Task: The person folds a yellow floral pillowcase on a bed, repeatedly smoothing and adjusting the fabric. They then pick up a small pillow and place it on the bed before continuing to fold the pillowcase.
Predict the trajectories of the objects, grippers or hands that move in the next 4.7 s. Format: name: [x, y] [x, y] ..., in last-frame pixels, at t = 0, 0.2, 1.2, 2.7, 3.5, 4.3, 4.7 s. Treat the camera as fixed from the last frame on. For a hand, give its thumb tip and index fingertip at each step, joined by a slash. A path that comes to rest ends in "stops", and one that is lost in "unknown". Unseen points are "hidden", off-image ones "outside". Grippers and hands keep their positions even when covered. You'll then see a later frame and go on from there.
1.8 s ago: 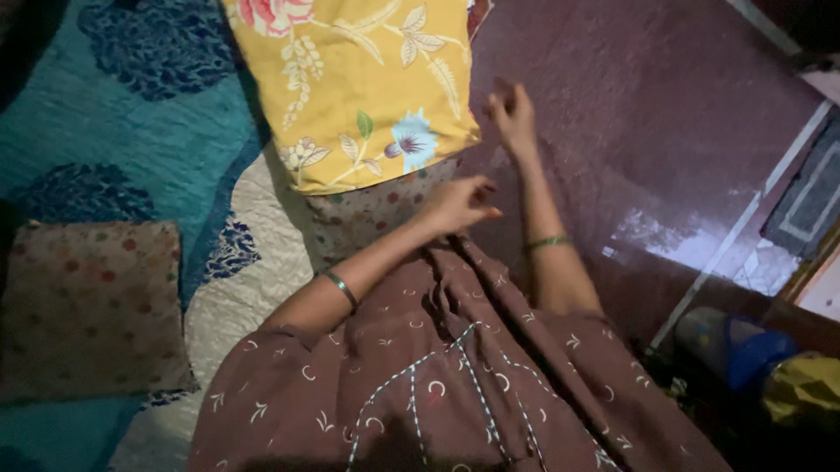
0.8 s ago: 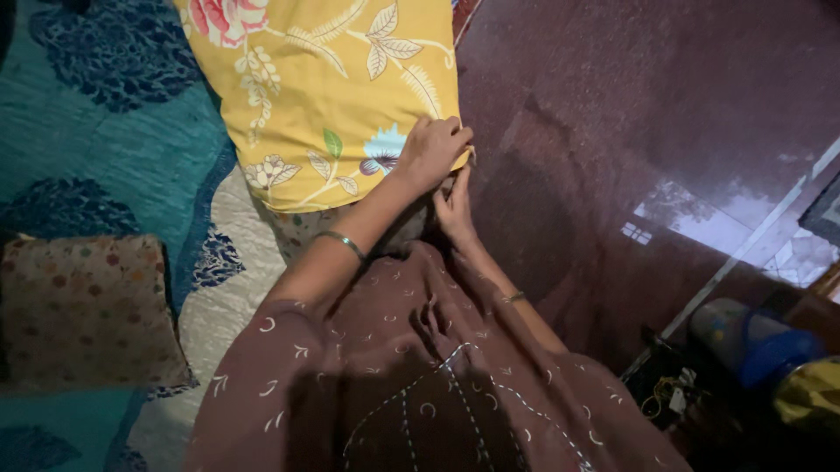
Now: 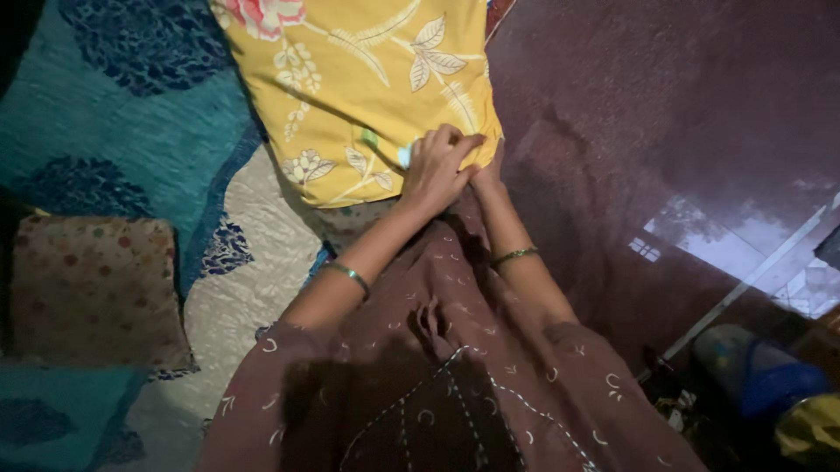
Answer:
yellow floral pillowcase: [352, 39] [353, 41] [367, 31] [385, 21] [383, 20] [380, 11] [386, 18]
beige flower-dotted pillow: [374, 210] [383, 217] [402, 188] [454, 196] [418, 211] [385, 183] [412, 175]
left hand: [472, 171]/[476, 140] [388, 196]/[390, 148] [307, 192]/[311, 185] [509, 127]/[510, 120] [544, 177]/[558, 177] [329, 159]/[323, 117] [322, 175]/[312, 146]
right hand: [456, 134]/[465, 123] [431, 157]/[453, 130] [323, 159]/[327, 133] [454, 148]/[498, 120] [484, 139]/[494, 127] [417, 168]/[431, 144] [355, 179]/[370, 140]

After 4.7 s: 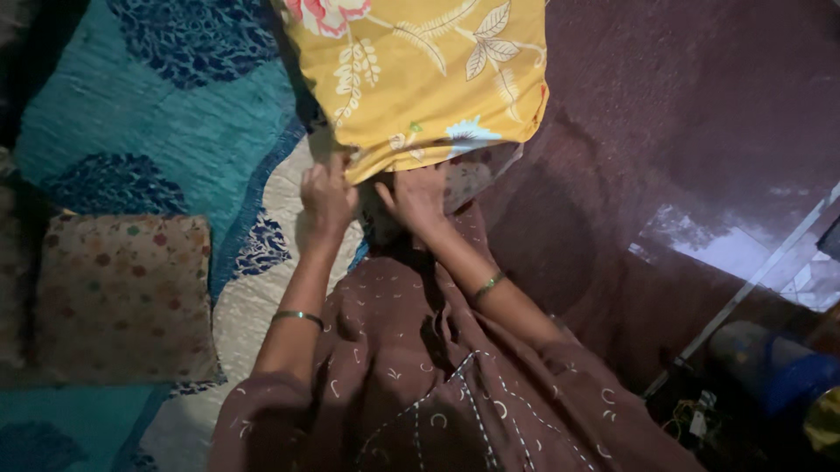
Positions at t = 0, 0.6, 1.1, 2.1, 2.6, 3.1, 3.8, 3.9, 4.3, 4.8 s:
yellow floral pillowcase: [413, 26] [411, 48] [421, 56] [396, 42] [392, 45] [382, 44] [372, 57] [373, 59] [371, 61] [348, 68]
beige flower-dotted pillow: [446, 184] [439, 205] [436, 224] [461, 217] [456, 225] [443, 229] [414, 234] [417, 233] [412, 222] [435, 220]
left hand: [351, 185]/[343, 156] [359, 214]/[368, 193] [372, 229]/[377, 210] [540, 146]/[547, 127] [561, 145]/[554, 147] [559, 169]/[551, 166] [382, 206]/[380, 178] [386, 231]/[378, 196] [338, 207]/[339, 196] [333, 250]/[333, 241]
right hand: [384, 188]/[399, 149] [379, 160]/[388, 130] [401, 167]/[415, 139] [510, 172]/[528, 152] [492, 198]/[522, 171] [490, 175]/[498, 155] [416, 220]/[413, 199] [403, 218]/[396, 200] [369, 181]/[367, 161] [362, 162]/[366, 145]

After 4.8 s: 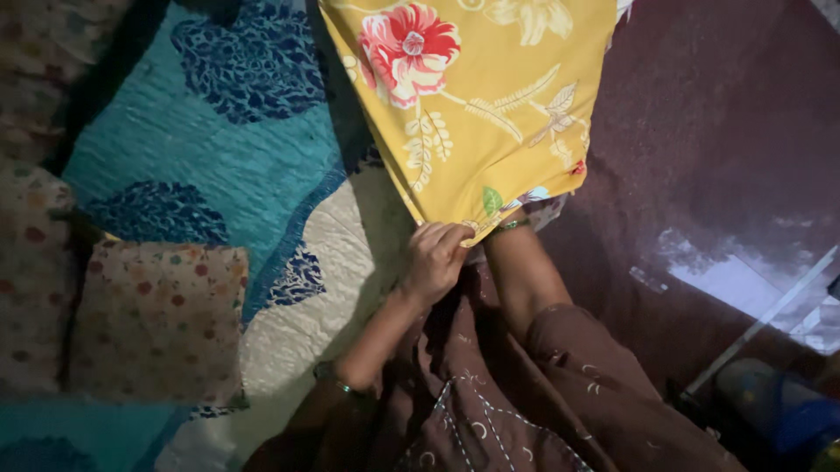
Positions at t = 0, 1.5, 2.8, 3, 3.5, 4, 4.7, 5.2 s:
yellow floral pillowcase: [472, 59] [508, 83] [516, 58] [501, 57] [489, 73] [495, 77] [482, 68] [493, 74]
beige flower-dotted pillow: [518, 220] [524, 231] [506, 244] [509, 246] [508, 257] [507, 263] [502, 251] [497, 260]
left hand: [465, 243]/[468, 233] [424, 232]/[422, 211] [647, 138]/[677, 107] [638, 127]/[659, 84] [655, 158]/[666, 149] [658, 130]/[646, 130] [648, 148]/[654, 123] [549, 117]/[547, 56]
right hand: [448, 157]/[452, 141] [465, 205]/[461, 190] [568, 157]/[578, 140] [546, 180]/[557, 160] [567, 163]/[575, 148] [574, 159]/[577, 143] [551, 146]/[551, 132] [485, 193]/[481, 173]

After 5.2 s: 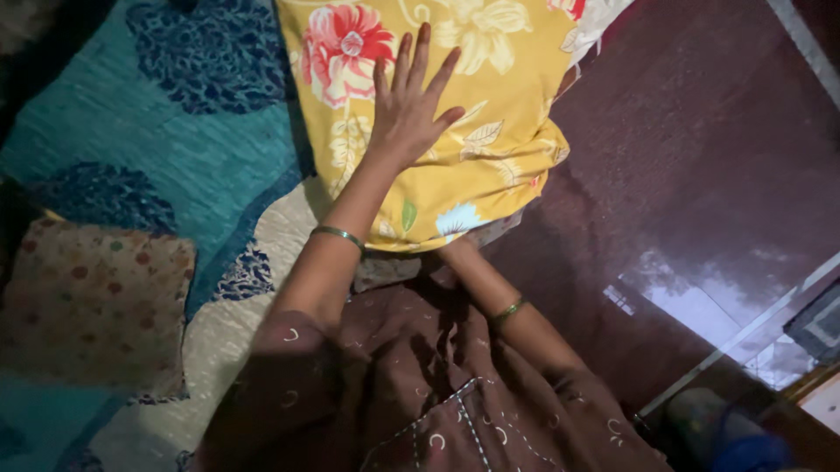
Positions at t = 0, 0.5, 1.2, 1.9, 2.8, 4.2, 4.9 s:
yellow floral pillowcase: [420, 68] [403, 61] [378, 48] [375, 50] [417, 51] [430, 44] [454, 57]
beige flower-dotted pillow: [427, 260] [423, 237] [396, 218] [395, 226] [415, 232] [428, 223] [421, 233]
left hand: [462, 111]/[456, 48] [388, 182]/[369, 130] [308, 176]/[305, 160] [317, 209]/[306, 193] [383, 219]/[362, 200] [474, 179]/[463, 131] [385, 151]/[363, 124]
right hand: [420, 191]/[419, 171] [370, 162]/[359, 143] [362, 89]/[372, 68] [393, 119]/[405, 100] [480, 203]/[495, 181] [455, 171]/[472, 141] [566, 162]/[554, 135]

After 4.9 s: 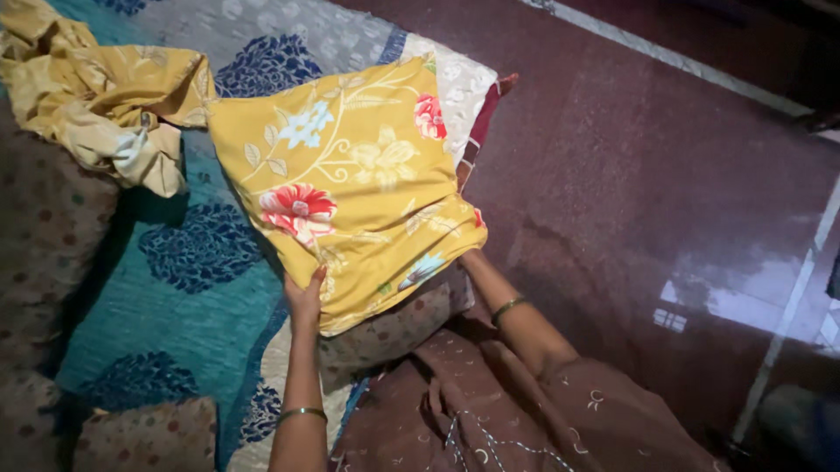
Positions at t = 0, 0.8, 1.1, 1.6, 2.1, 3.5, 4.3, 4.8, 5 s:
yellow floral pillowcase: [352, 184] [392, 165] [389, 162] [383, 162] [381, 169] [366, 157] [374, 161] [383, 158] [378, 167]
beige flower-dotted pillow: [394, 325] [411, 308] [411, 307] [416, 303] [406, 310] [375, 305] [371, 305] [408, 304] [407, 309]
left hand: [325, 271]/[303, 259] [349, 244]/[311, 229] [403, 227]/[407, 202] [471, 204]/[471, 193] [468, 224]/[472, 222] [333, 261]/[337, 240] [310, 286]/[311, 264] [369, 279]/[364, 253] [438, 265]/[435, 230]
right hand: [482, 216]/[464, 200] [482, 220]/[468, 208] [470, 222]/[462, 210] [447, 232]/[451, 216] [444, 225]/[451, 209] [342, 241]/[341, 218] [359, 225]/[364, 204] [448, 232]/[462, 215] [451, 236]/[465, 221]

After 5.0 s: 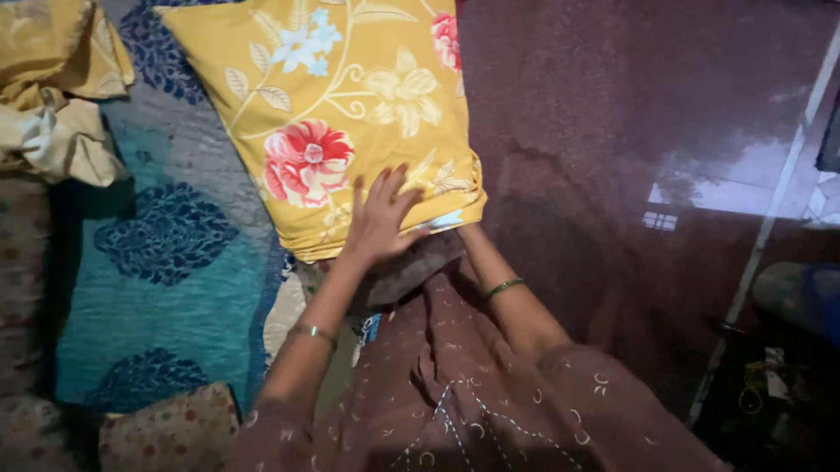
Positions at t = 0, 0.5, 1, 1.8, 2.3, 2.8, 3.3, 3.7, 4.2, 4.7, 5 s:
yellow floral pillowcase: [344, 121] [345, 137] [343, 125] [332, 113] [337, 119] [334, 116] [329, 119] [327, 145] [325, 142] [331, 154] [333, 141]
beige flower-dotted pillow: [400, 269] [406, 280] [403, 270] [398, 255] [378, 266] [375, 266] [368, 265] [361, 290] [371, 279] [379, 278] [387, 267]
left hand: [424, 227]/[416, 188] [455, 164]/[454, 155] [469, 162]/[472, 147] [396, 245]/[370, 192] [336, 264]/[277, 218] [334, 249]/[266, 220] [308, 251]/[258, 225] [297, 294]/[276, 247] [308, 301]/[311, 268] [330, 306]/[320, 288] [349, 275]/[345, 263]
right hand: [438, 187]/[452, 168] [450, 190]/[472, 179] [419, 177]/[436, 152] [358, 218]/[351, 186] [361, 220]/[356, 174] [369, 211]/[373, 176] [377, 225]/[380, 195] [357, 298]/[350, 257] [365, 262]/[350, 245] [360, 254]/[349, 236] [368, 259]/[357, 240]

